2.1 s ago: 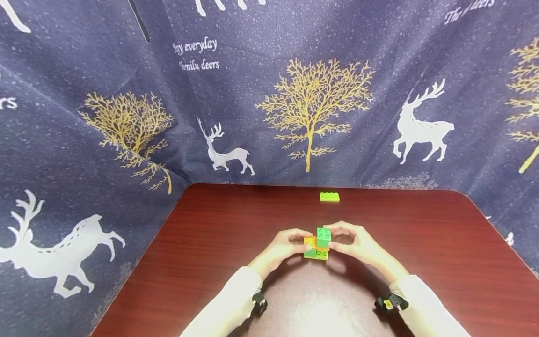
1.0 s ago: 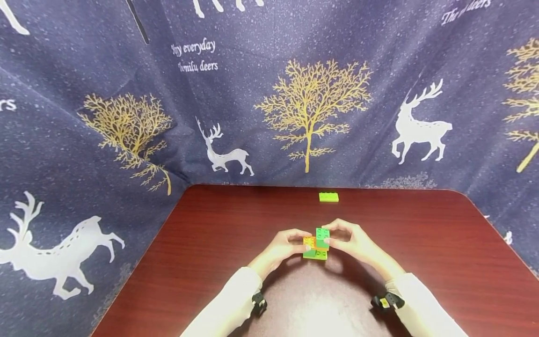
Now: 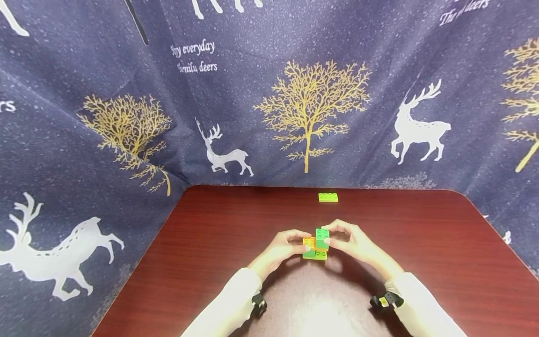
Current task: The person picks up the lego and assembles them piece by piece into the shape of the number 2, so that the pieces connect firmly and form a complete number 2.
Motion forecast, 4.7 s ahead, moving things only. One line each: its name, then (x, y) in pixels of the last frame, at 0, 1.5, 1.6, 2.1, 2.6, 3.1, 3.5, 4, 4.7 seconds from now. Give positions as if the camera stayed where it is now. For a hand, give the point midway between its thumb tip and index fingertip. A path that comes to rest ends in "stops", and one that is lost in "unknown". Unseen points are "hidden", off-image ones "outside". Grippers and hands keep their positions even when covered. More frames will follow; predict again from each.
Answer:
right hand: (324, 238) (324, 239) (324, 239) (325, 238) (330, 227) (333, 209) (340, 198) (340, 195) (332, 199)

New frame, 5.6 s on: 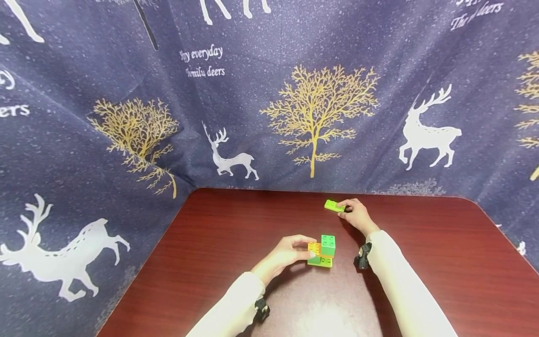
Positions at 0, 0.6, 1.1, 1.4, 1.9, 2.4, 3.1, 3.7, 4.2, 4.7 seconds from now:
flat lime green lego brick: (334, 206) (334, 206) (337, 206) (339, 205) (337, 202) (335, 202) (332, 203) (331, 209) (329, 219) (326, 232)
right hand: (338, 211) (339, 211) (342, 209) (346, 207) (344, 207) (343, 206) (341, 208) (340, 214) (338, 224) (336, 237)

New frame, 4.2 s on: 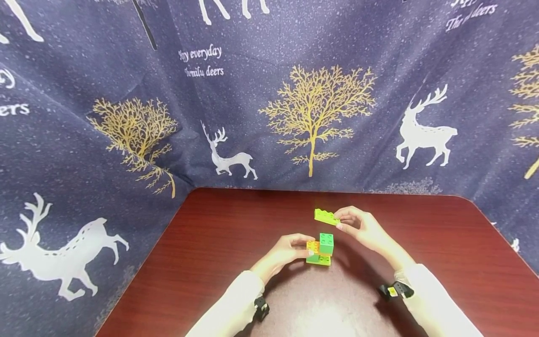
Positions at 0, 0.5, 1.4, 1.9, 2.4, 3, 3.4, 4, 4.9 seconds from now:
flat lime green lego brick: (327, 217) (324, 230) (322, 234) stops
right hand: (336, 222) (334, 235) (332, 240) stops

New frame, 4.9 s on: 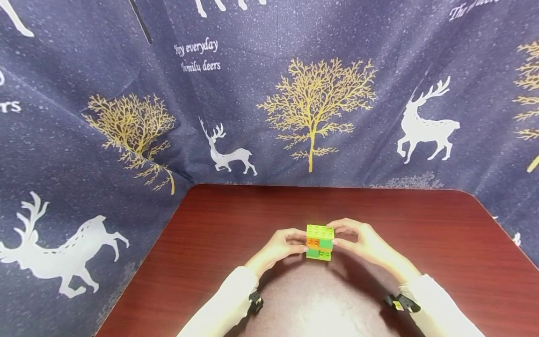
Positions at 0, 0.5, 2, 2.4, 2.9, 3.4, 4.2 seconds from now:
flat lime green lego brick: (320, 231) (321, 227) (315, 217) (314, 218) stops
right hand: (330, 236) (332, 231) (326, 218) (326, 219) (323, 220) stops

